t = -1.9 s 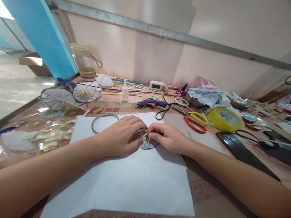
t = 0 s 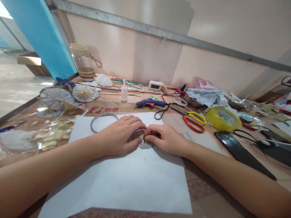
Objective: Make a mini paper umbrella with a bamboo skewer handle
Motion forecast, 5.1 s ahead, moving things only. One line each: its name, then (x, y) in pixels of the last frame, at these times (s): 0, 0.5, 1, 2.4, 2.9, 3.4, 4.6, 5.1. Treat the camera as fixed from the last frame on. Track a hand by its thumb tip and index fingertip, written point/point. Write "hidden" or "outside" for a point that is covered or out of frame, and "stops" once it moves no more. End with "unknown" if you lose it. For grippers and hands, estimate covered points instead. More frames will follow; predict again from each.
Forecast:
right hand: (146, 138)/(145, 140) (148, 135)/(149, 138) (148, 136)/(148, 140) (149, 133)/(149, 138) (148, 135)/(153, 146) (148, 137)/(156, 147) (151, 132)/(155, 143) (149, 137)/(156, 146)

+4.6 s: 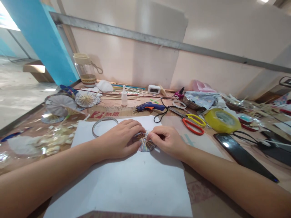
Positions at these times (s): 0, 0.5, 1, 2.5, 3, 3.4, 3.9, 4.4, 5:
right hand: (150, 135)/(155, 146) (149, 140)/(155, 149) stops

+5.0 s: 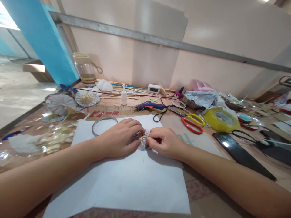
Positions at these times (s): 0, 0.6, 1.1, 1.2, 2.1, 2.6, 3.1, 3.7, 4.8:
round blue paper umbrella canopy with ribs: (144, 140) (144, 139) (143, 139) (143, 139) (141, 126) (144, 132) (143, 139) (142, 139) (147, 129)
left hand: (140, 141)/(145, 136) (145, 150)/(145, 129) (145, 149)/(147, 131) (145, 148)/(146, 132) (142, 125)/(141, 131) (146, 131)/(145, 136) (146, 134)/(142, 138) (146, 135)/(143, 138) (146, 131)/(146, 134)
right hand: (148, 139)/(155, 148) (152, 123)/(148, 127) (153, 138)/(146, 130) (157, 146)/(149, 135) (150, 139)/(147, 137) (146, 131)/(149, 134) (151, 125)/(150, 127) (165, 110)/(166, 118) (153, 123)/(153, 129)

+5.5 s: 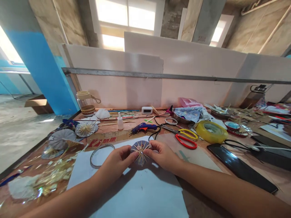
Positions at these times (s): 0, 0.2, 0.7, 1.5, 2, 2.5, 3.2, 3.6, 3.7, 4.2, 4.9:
round blue paper umbrella canopy with ribs: (141, 152) (141, 154) (142, 159) (143, 159) (141, 151) (144, 157) (141, 158) (142, 160) (142, 159) (140, 150) (137, 149)
left hand: (142, 152)/(139, 157) (141, 151)/(137, 158) (142, 155)/(138, 162) (144, 160)/(141, 165) (140, 154)/(140, 155) (140, 151)/(139, 153) (135, 156)/(137, 154) (135, 156)/(139, 157) (137, 158)/(140, 157) (129, 147)/(133, 145) (137, 163)/(140, 160)
right hand: (141, 151)/(144, 153) (142, 151)/(145, 155) (142, 157)/(145, 160) (143, 155)/(145, 156) (143, 154)/(141, 150) (150, 152)/(142, 152) (150, 154)/(142, 159) (149, 156)/(145, 161) (147, 157)/(144, 160) (149, 140)/(146, 135) (149, 166)/(142, 153)

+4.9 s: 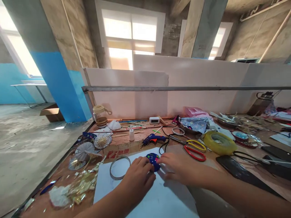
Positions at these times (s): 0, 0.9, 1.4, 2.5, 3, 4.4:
blue hot glue gun: (154, 139) (154, 139) (152, 140) (131, 125) (133, 129) (133, 129)
translucent plastic sheet: (193, 167) (193, 167) (193, 167) (193, 167) (193, 167) (177, 197)
left hand: (152, 176)/(155, 173) (152, 173)/(156, 166) (152, 173)/(157, 166) (153, 174)/(157, 171) (150, 165)/(153, 162) unknown
right hand: (164, 179)/(157, 166) (159, 166)/(156, 159) (160, 143)/(156, 137) (137, 125)/(138, 121) outside/(153, 192) (179, 200)/(174, 210)

